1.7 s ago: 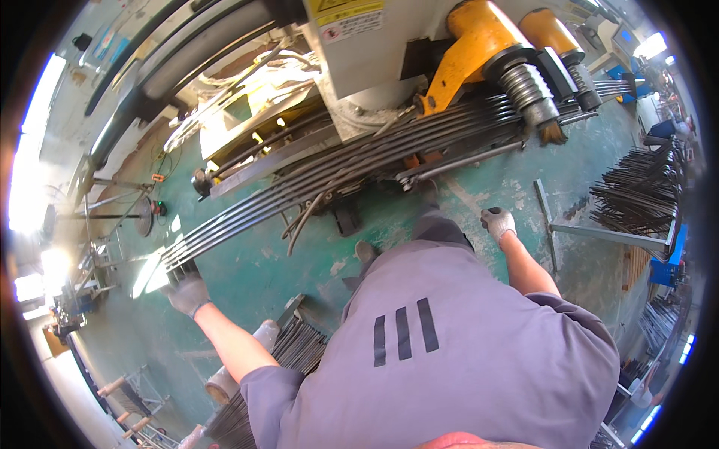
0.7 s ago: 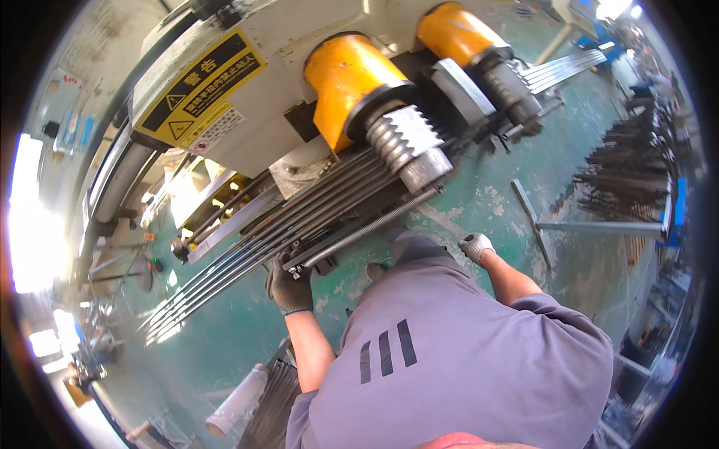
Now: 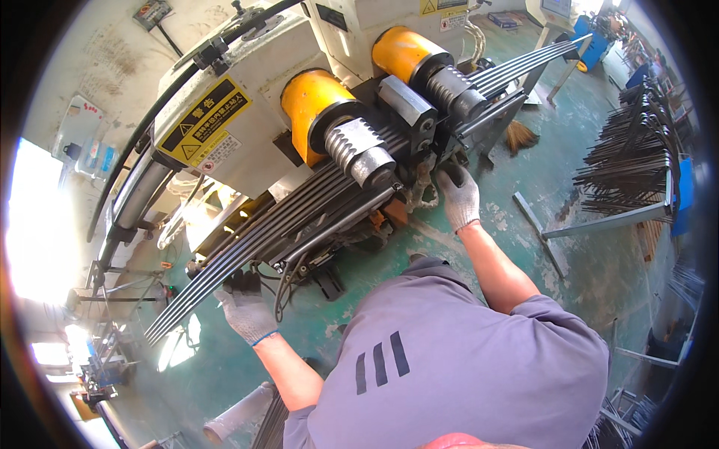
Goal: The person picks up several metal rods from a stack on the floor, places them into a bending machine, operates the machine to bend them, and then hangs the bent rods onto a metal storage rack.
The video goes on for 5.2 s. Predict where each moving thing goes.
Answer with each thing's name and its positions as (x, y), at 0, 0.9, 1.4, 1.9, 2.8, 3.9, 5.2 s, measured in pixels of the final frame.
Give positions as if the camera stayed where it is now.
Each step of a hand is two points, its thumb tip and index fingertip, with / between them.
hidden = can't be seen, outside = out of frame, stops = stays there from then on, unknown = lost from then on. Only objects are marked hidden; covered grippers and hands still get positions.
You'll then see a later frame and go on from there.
bundle of metal rods: (376, 152) (386, 146) (382, 147) (381, 148) (382, 148) (383, 153) (419, 237)
left hand: (215, 289)/(228, 270) (122, 122)/(133, 117) outside outside outside outside outside
right hand: (442, 175)/(442, 167) (431, 115)/(422, 113) (419, 104)/(424, 96) (417, 107)/(419, 100) (416, 106)/(420, 98) (414, 123)/(410, 119) (414, 185)/(407, 178)

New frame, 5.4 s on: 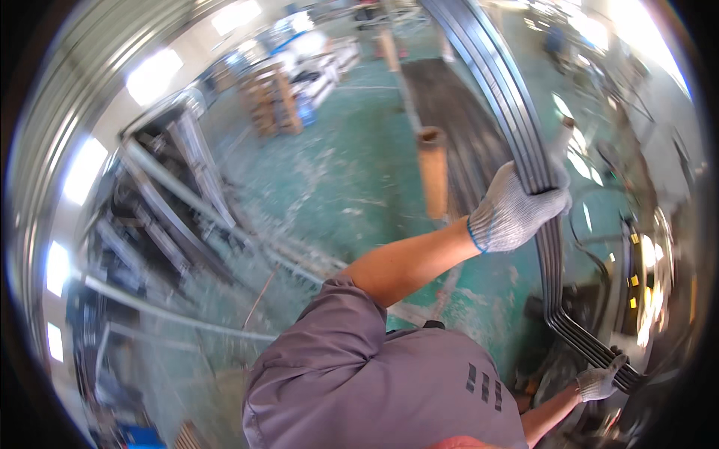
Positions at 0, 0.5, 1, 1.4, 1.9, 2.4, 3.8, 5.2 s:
bundle of metal rods: (590, 350) (443, 75) (147, 112) (137, 128) (131, 159) (150, 182) hidden hidden
bundle of metal rods: hidden hidden hidden hidden hidden hidden (455, 167) (487, 167)
left hand: (567, 200)/(565, 183) (249, 217)/(243, 211) (201, 229)/(208, 222) (159, 178)/(157, 175) (170, 176)/(159, 189) (186, 194)/(180, 198) (218, 243)/(218, 246) (432, 143)/(429, 131)
right hand: (621, 354)/(619, 348) (466, 64)/(468, 60) (143, 85)/(144, 73) (131, 136)/(131, 134) (129, 137)/(128, 138) (142, 134)/(138, 129) (459, 209)/(480, 199) (504, 230)/(503, 242)

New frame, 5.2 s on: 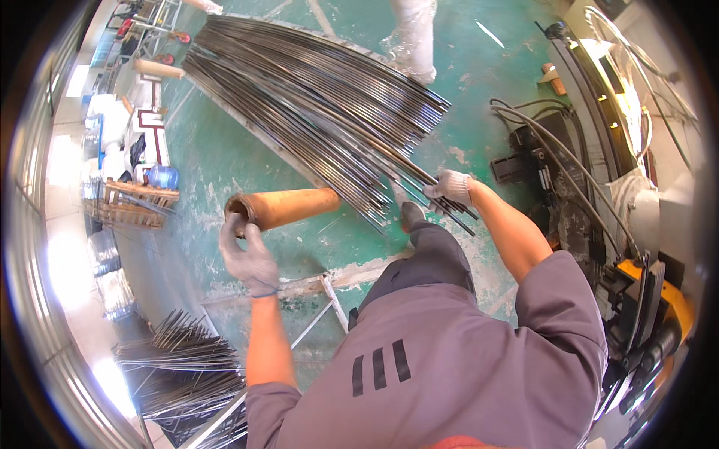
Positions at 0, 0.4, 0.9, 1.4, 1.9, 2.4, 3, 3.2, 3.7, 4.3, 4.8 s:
bundle of metal rods: (343, 132) (364, 176) (417, 226) (527, 280) (589, 295) (612, 277) (611, 277) (608, 269) (608, 266) (599, 265) (599, 265)
single metal rod: hidden hidden hidden hidden hidden hidden hidden hidden hidden (626, 310) (581, 327)
left hand: (253, 226)/(237, 213) (383, 201)/(401, 200) (454, 239)/(456, 246) (564, 219)/(565, 216) (662, 252)/(662, 247) (638, 125)/(642, 140) (654, 172)/(655, 184) (646, 136)/(647, 149) (659, 161)/(655, 166) (647, 185)/(646, 192) (523, 48)/(513, 61)
right hand: (424, 190)/(433, 200) (480, 305)/(491, 293) (547, 381)/(549, 379) (563, 405)/(569, 403) (601, 379)/(601, 375) (631, 358)/(631, 356) (612, 337)/(615, 334) (613, 337)/(613, 332) (614, 336)/(613, 332) (623, 345)/(616, 344) (607, 425)/(604, 417)

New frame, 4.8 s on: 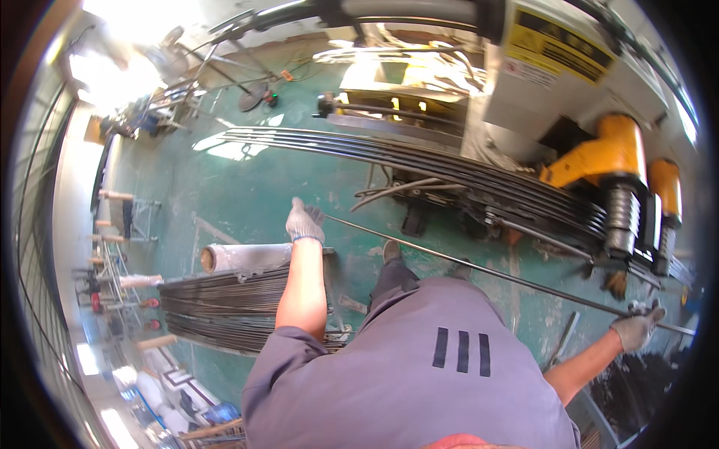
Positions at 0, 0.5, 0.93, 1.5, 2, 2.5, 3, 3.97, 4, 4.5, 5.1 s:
bundle of metal rods: (539, 196) (539, 196) (453, 168) (486, 179) (523, 191) (526, 192) (595, 215) stops
single metal rod: (539, 287) (538, 300) (564, 297) (563, 284) (559, 298) (560, 297) (466, 232) (359, 324) (345, 325) (302, 316) hidden
left hand: (293, 198)/(304, 204) (207, 144)/(217, 143) (231, 135)/(235, 132) (251, 137)/(253, 130) (269, 141)/(268, 125) (268, 145)/(267, 127) (297, 184)/(291, 168) (345, 317)/(350, 317) (356, 314)/(361, 315) (295, 311)/(298, 308) (341, 293)/(344, 293)
right hand: (661, 303)/(654, 298) (628, 307)/(624, 301) (618, 294)/(624, 292) (593, 267)/(607, 271) (586, 288)/(598, 285) (588, 280)/(588, 276) (472, 158)/(484, 150) (502, 321)/(506, 317) (496, 321)/(500, 317) (440, 303)/(438, 298) (485, 291)/(486, 284)

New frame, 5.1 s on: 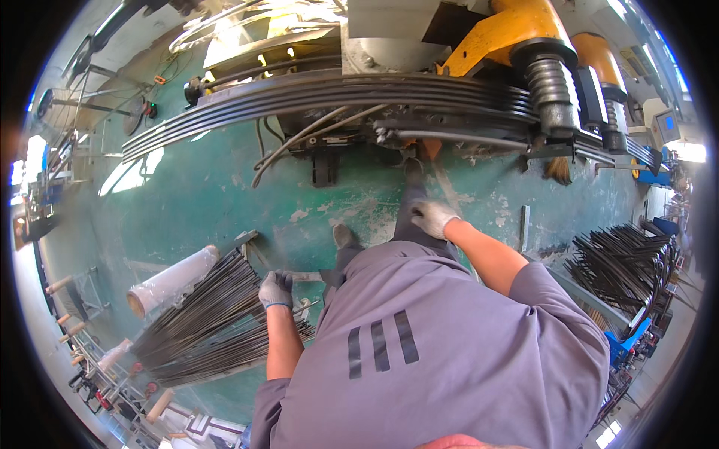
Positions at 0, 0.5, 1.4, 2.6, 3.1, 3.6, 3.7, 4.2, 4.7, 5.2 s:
bundle of metal rods: (517, 103) (517, 103) (517, 103) (573, 119) (564, 114) (566, 115) (567, 116) (561, 113) (574, 116) (567, 120)
left hand: (274, 272)/(277, 271) (342, 189)/(339, 186) (251, 151)/(269, 148) unknown
right hand: (415, 218)/(414, 210) (469, 186)/(468, 184) (493, 192)/(493, 190) (576, 107)/(570, 99) (575, 101)/(577, 96) (575, 101)/(576, 97) (575, 101)/(576, 96) (575, 101)/(574, 95) (573, 99)/(572, 94) (560, 104)/(558, 100)

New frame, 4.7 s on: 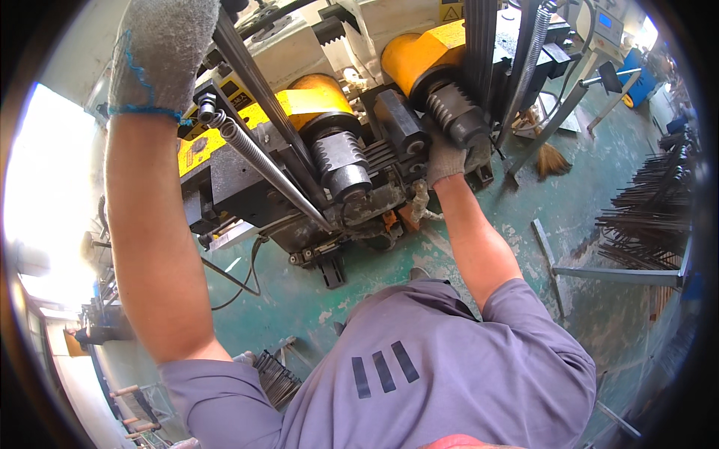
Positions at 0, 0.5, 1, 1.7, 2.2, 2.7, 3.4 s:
bundle of metal rods: (380, 155) (382, 162) (379, 166) (404, 172) (386, 247) outside hidden
left hand: outside (237, 15)/(232, 15) (239, 25)/(231, 23) (220, 49)/(219, 49) outside outside unknown
right hand: (427, 118)/(434, 110) (425, 131)/(425, 127) (424, 131)/(426, 126) (435, 155)/(428, 139) (380, 233)/(382, 226) outside unknown

